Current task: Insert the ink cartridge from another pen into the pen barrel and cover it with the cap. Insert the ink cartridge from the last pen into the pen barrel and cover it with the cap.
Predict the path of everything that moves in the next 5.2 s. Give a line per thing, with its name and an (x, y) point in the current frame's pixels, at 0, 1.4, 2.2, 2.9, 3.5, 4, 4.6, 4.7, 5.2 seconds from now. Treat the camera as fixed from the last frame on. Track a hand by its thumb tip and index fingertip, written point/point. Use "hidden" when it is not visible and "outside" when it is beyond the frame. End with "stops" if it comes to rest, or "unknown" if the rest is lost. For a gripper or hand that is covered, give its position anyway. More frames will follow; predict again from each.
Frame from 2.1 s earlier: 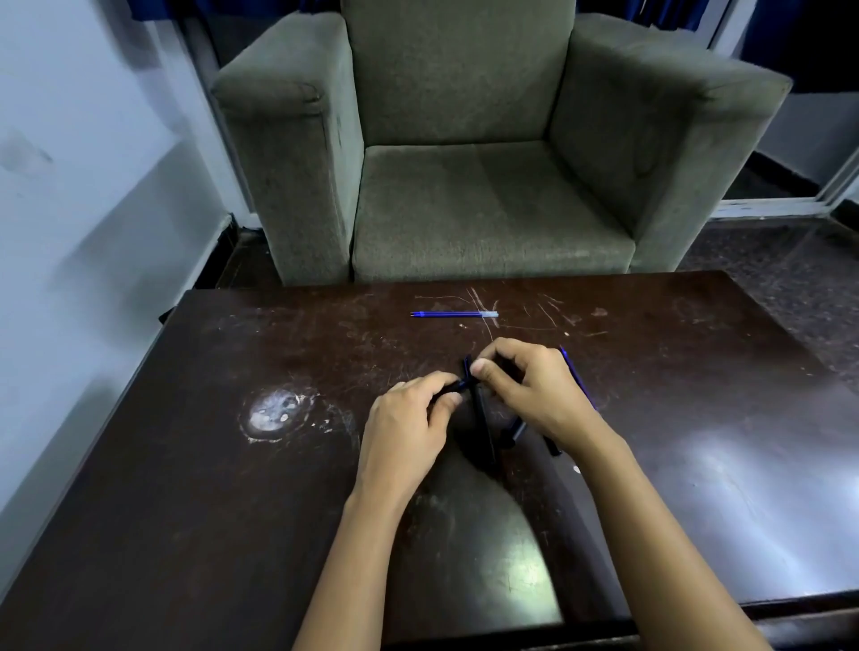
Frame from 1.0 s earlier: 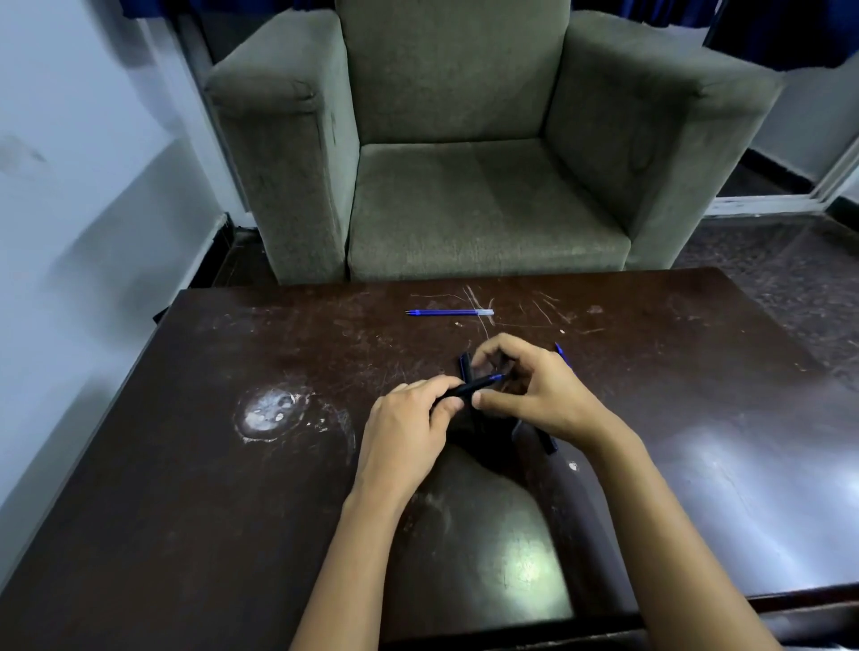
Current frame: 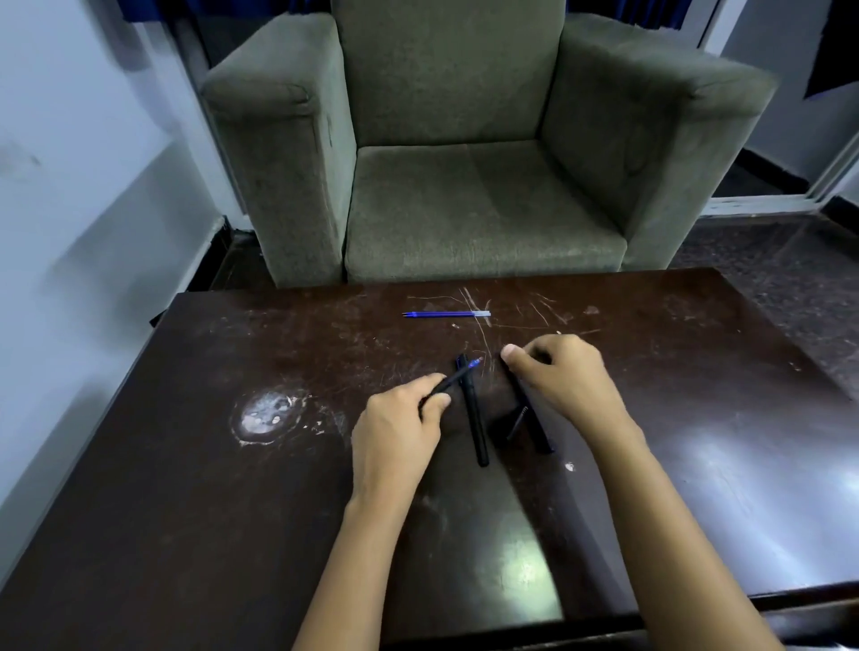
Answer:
black pen: (444, 384) (453, 386) (456, 380) (441, 377) (447, 378) (429, 401) (503, 382) stops
black pen cap: (514, 424) (527, 331) (498, 345) (449, 352) (454, 351) (416, 350) (495, 359) stops
left hand: (443, 387)/(439, 360) (457, 390)/(454, 367) (456, 385)/(450, 364) (444, 378)/(452, 352) (451, 371)/(462, 355) (419, 369)/(441, 361) (439, 373)/(440, 362) (440, 375)/(443, 363) (432, 377)/(437, 367)
right hand: (500, 351)/(515, 372) (523, 334)/(523, 301) (493, 339)/(499, 321) (440, 356)/(436, 338) (448, 351)/(441, 338) (425, 404)/(447, 369) (514, 397)/(515, 388) (516, 398)/(515, 393) (513, 386)/(516, 381)

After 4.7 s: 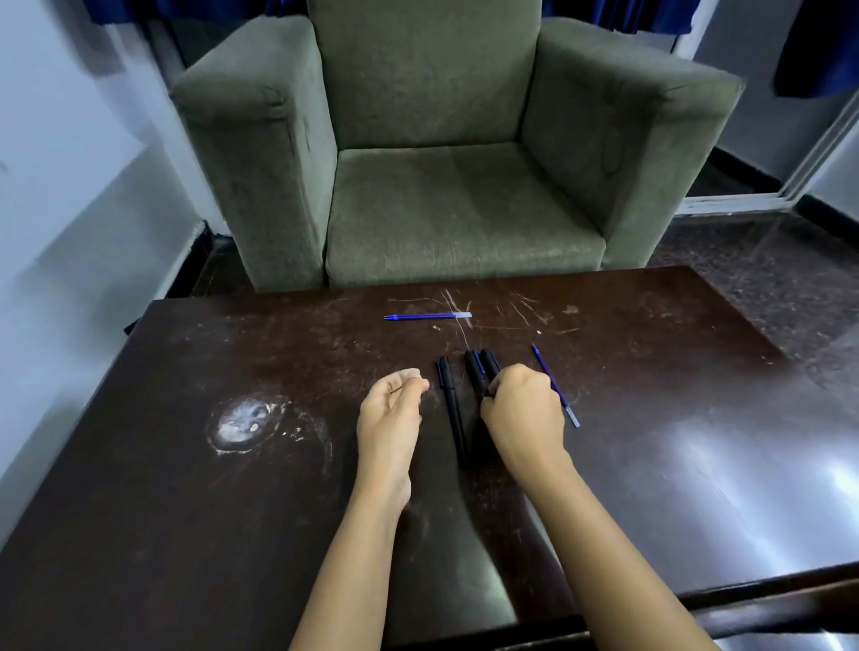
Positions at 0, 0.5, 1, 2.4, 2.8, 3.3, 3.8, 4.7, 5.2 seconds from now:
black pen: (483, 384) (482, 379) (489, 410) stops
black pen: (454, 409) (454, 409) (419, 404) (419, 388) (428, 394) (418, 399) (424, 403) (414, 399) (402, 386)
black pen cap: (444, 373) (444, 373) (417, 370) (467, 421) (458, 428) stops
black pen grip with blue tip: hidden hidden hidden (435, 371) (445, 387) (448, 383) (458, 393) (463, 371) (460, 391)
left hand: (419, 377)/(422, 366) (411, 380)/(416, 369) (413, 383)/(428, 394) (428, 381)/(431, 376) (425, 394)/(427, 402) (423, 392)/(429, 411) (432, 399)/(438, 403) (425, 393)/(438, 395) (411, 386)/(435, 393)
right hand: (496, 398)/(495, 393) (492, 387)/(495, 381) (421, 407)/(428, 415) (453, 393)/(469, 390) (452, 380)/(445, 386) (435, 401)/(430, 359) (449, 369)/(460, 384) (475, 378)/(459, 367) (458, 395)/(465, 383)

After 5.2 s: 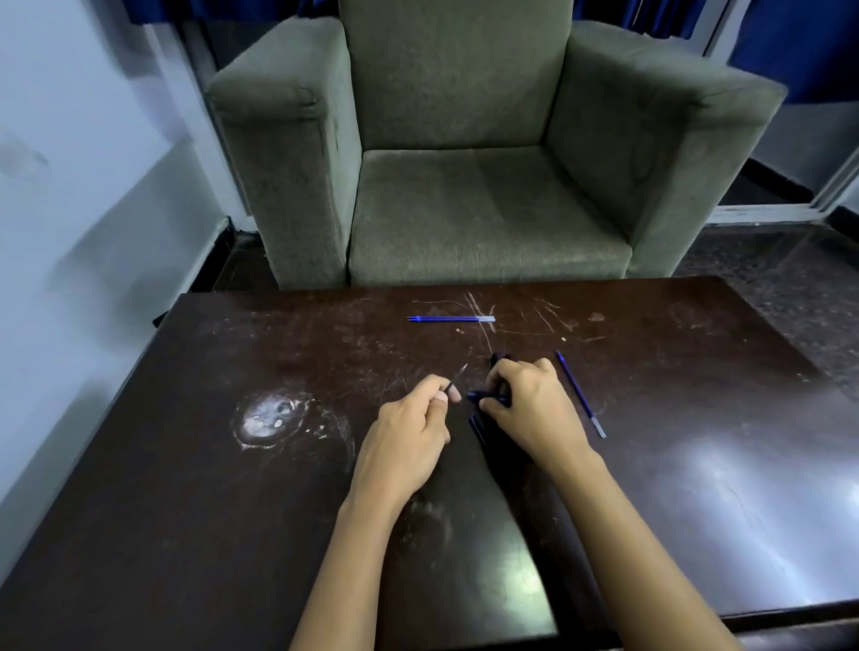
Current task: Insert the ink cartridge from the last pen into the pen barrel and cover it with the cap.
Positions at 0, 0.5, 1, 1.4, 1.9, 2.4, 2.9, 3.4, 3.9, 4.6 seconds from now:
black pen: (444, 391) (448, 390) (437, 391) hidden hidden hidden hidden (429, 381) (439, 384) (438, 383)
thin ink cartridge: (459, 373) (480, 360) (490, 316) (450, 332) (436, 322) (432, 322) (431, 320) (449, 321) stops
blue ink cartridge: (580, 393) (580, 393) (580, 393) (580, 393) (580, 393) (580, 393) (580, 393) (559, 392) (436, 319) (425, 353)
left hand: (437, 389)/(460, 397) (445, 386)/(467, 400) (436, 389)/(455, 401) (419, 387)/(441, 401) (427, 387)/(446, 398) (430, 385)/(449, 397) (431, 386)/(450, 395) (424, 382)/(446, 384) (435, 382)/(460, 376) (435, 386)/(450, 367)
right hand: (482, 400)/(489, 388) (487, 335)/(484, 346) (478, 338)/(471, 330) (467, 338)/(458, 332) (467, 326)/(461, 321) (464, 316)/(459, 302) (459, 313)/(455, 303) (565, 380)/(599, 363) (528, 317)/(525, 322) (463, 366)/(457, 357)

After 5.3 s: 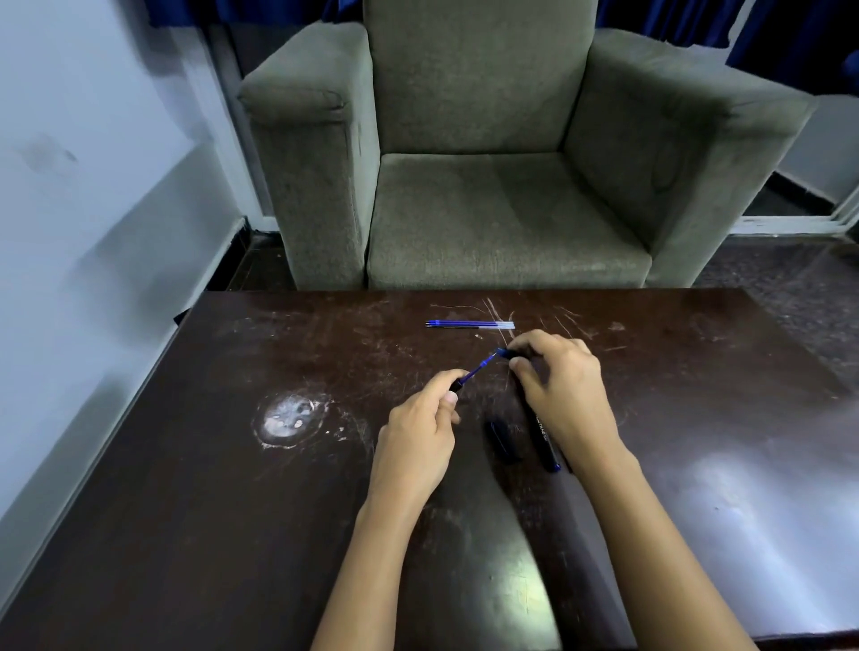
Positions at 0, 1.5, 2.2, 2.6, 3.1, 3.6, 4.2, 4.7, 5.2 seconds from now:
black pen: (456, 387) (474, 400) (479, 404) (476, 401) (478, 399) (477, 400) (451, 373) (464, 381) (484, 382)
black pen cap: (502, 440) (502, 440) (502, 440) (502, 440) (502, 440) (502, 440) (500, 437) (530, 354) (521, 344)
black pen grip with blue tip: (514, 353) (492, 396) hidden hidden (512, 390) (503, 389) (467, 352) (479, 360) hidden
left hand: (446, 391)/(471, 370) (461, 403)/(480, 379) (465, 406)/(485, 386) (463, 402)/(482, 379) (464, 403)/(483, 382) (461, 403)/(481, 389) (447, 382)/(460, 382) (463, 387)/(473, 380) (481, 387)/(488, 373)
right hand: (518, 362)/(509, 349) (496, 388)/(491, 390) (494, 390)/(493, 395) (488, 397)/(488, 394) (494, 404)/(493, 388) (495, 393)/(490, 389) (494, 435)/(526, 404) (531, 354)/(530, 336) (518, 341)/(519, 324)

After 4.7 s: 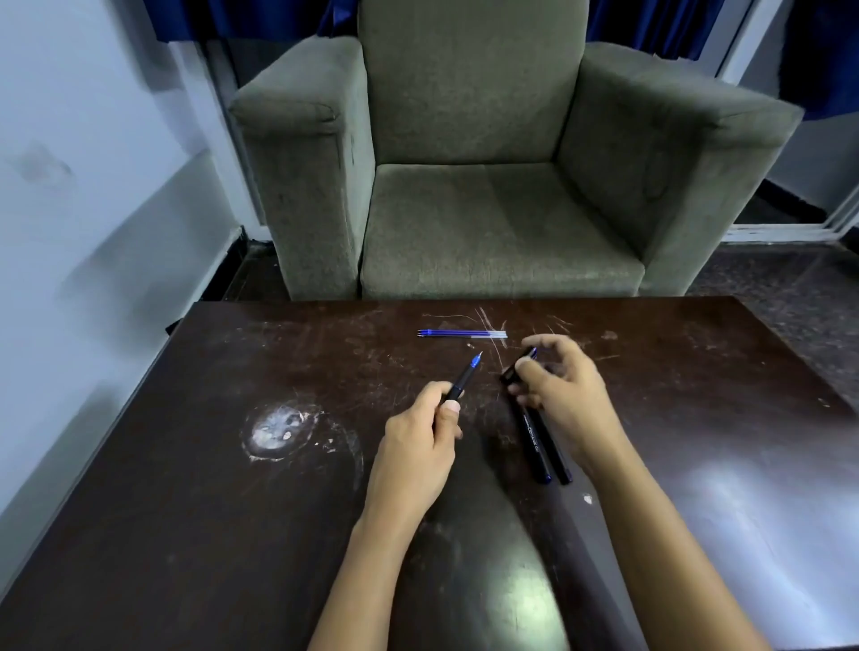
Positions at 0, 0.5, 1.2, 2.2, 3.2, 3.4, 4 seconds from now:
black pen: (528, 430) (528, 430) (528, 430) (528, 430) (499, 401) (480, 399) (449, 400)
black pen cap: (512, 383) (512, 383) (512, 383) (512, 383) (491, 385) (473, 384) (445, 387)
black pen: (454, 392) (474, 393) (454, 397) (479, 415) (483, 404) (464, 401) (434, 405)
black pen cap: (521, 364) (510, 354) (472, 370) (478, 394) (481, 386) (460, 385) (432, 386)
black pen: (549, 442) (549, 442) hidden (542, 404) (514, 400) (492, 397) (460, 400)
left hand: (453, 398)/(463, 390) (470, 398)/(478, 384) (451, 398)/(455, 378) (480, 416)/(472, 405) (496, 419)/(484, 389) (471, 418)/(461, 386) (449, 426)/(445, 387)
right hand: (522, 364)/(520, 346) (507, 351)/(509, 334) (464, 370)/(465, 355) (531, 410)/(541, 399) (510, 412)/(513, 396) (487, 412)/(490, 398) (464, 416)/(465, 396)

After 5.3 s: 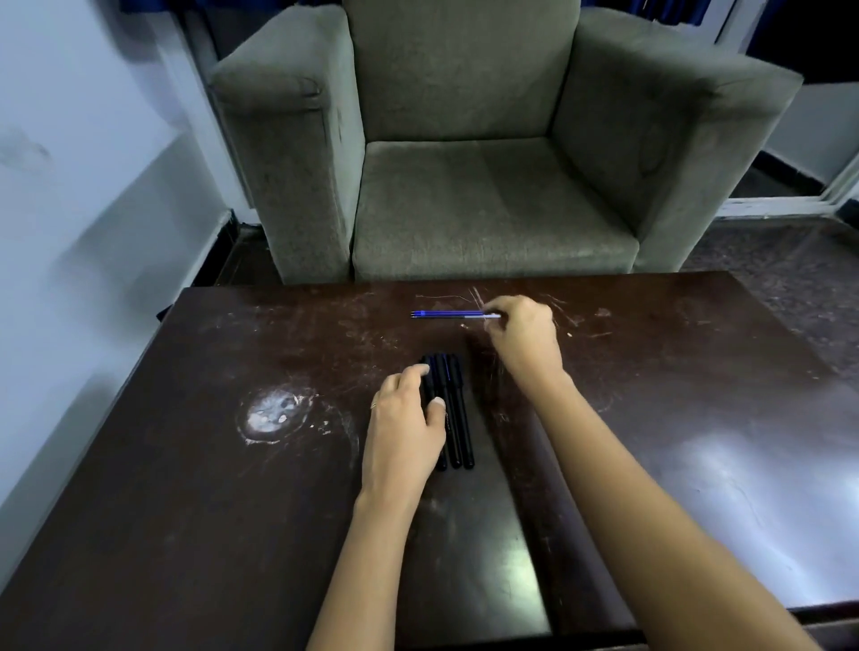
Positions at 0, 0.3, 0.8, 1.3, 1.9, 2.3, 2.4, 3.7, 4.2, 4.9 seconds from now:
thin ink cartridge: (456, 317) (443, 315) (469, 319) (531, 367) (537, 379) (534, 371) (534, 370) (536, 378) (538, 390) (533, 378)
blue ink cartridges: (456, 313) (443, 313) (469, 317) (533, 366) (539, 378) (536, 370) (535, 369) (537, 377) (539, 390) (535, 377)
right hand: (494, 322)/(484, 311) (460, 308)/(449, 298) (496, 322)/(487, 318) (565, 387)/(557, 376) (564, 407)/(561, 396) (548, 389)/(555, 382) (545, 380)/(553, 368) (550, 391)/(548, 366) (550, 396)/(541, 376) (547, 399)/(540, 380)

